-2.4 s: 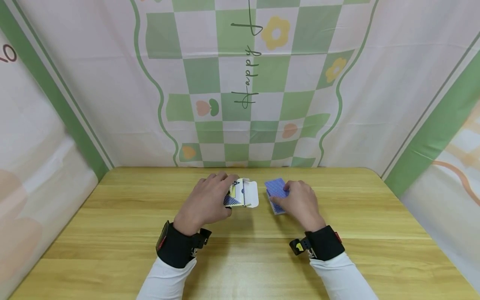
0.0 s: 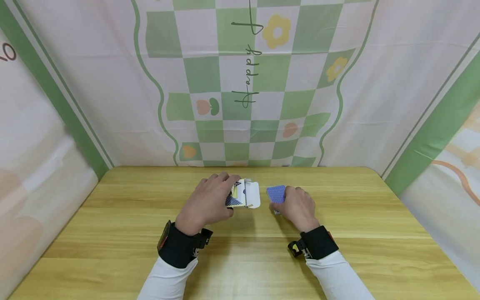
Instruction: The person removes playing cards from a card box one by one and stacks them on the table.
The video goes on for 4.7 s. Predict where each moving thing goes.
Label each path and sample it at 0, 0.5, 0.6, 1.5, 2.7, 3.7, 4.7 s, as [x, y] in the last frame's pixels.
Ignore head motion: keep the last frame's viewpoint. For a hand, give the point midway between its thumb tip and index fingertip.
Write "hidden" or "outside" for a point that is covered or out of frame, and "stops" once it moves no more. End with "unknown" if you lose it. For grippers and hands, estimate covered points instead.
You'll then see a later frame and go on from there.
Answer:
blue-backed playing card: hidden hidden hidden hidden [254, 194] [258, 195] [271, 187]
right hand: [287, 202] [286, 196] [282, 193] [259, 199] [264, 193] [265, 199] [281, 193]

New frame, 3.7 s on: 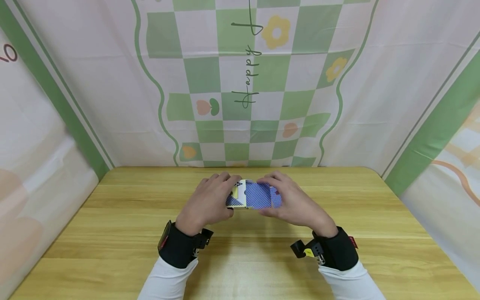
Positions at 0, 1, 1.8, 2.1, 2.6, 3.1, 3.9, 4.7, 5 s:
blue-backed playing card: [258, 195] [271, 188] [278, 188] [277, 191] [276, 192] [275, 193] [275, 195] stops
right hand: [265, 198] [281, 193] [290, 193] [288, 194] [287, 201] [287, 201] [286, 203] [282, 195] [274, 183]

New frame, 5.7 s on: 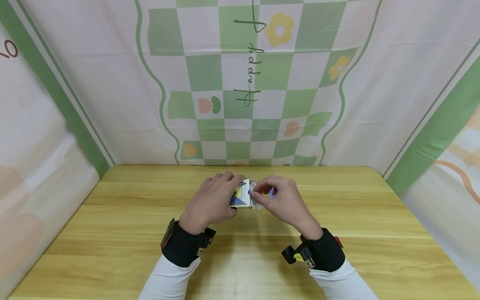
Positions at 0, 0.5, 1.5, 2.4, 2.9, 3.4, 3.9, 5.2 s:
blue-backed playing card: hidden hidden [257, 192] [260, 193] [263, 194] [274, 187] [279, 186] [278, 192]
right hand: [262, 195] [262, 197] [265, 189] [265, 196] [269, 197] [281, 190] [288, 193] [288, 200]

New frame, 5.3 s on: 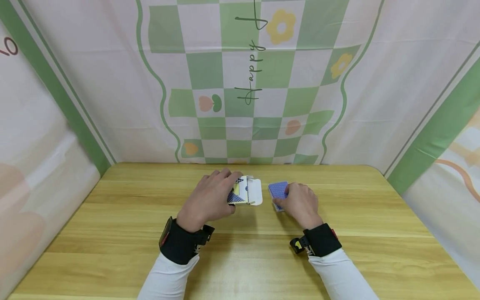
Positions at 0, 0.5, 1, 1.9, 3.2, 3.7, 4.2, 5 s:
blue-backed playing card: hidden hidden hidden hidden [255, 191] [260, 191] [261, 192] [264, 193]
right hand: [289, 199] [289, 200] [288, 201] [283, 191] [264, 187] [270, 185] [267, 196] [271, 197]

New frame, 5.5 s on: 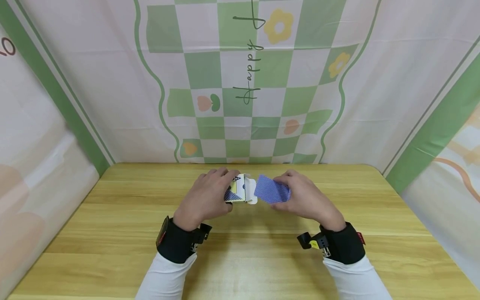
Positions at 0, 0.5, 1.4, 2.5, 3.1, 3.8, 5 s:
right hand: [280, 194] [288, 190] [288, 197] [287, 198] [287, 198] [271, 182] [266, 185]

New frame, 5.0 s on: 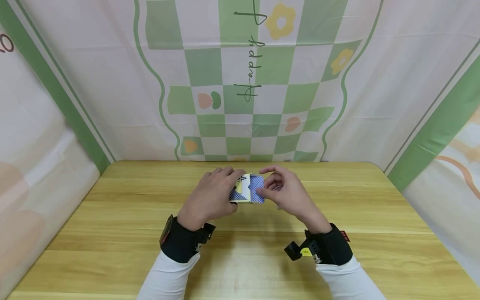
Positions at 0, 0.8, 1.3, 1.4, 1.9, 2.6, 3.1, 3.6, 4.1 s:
blue-backed playing card: [257, 188] [262, 190] [263, 190] [264, 190] [275, 180] [283, 181] [279, 189] stops
right hand: [267, 183] [268, 194] [269, 194] [269, 194] [285, 183] [291, 188] [288, 195] stops

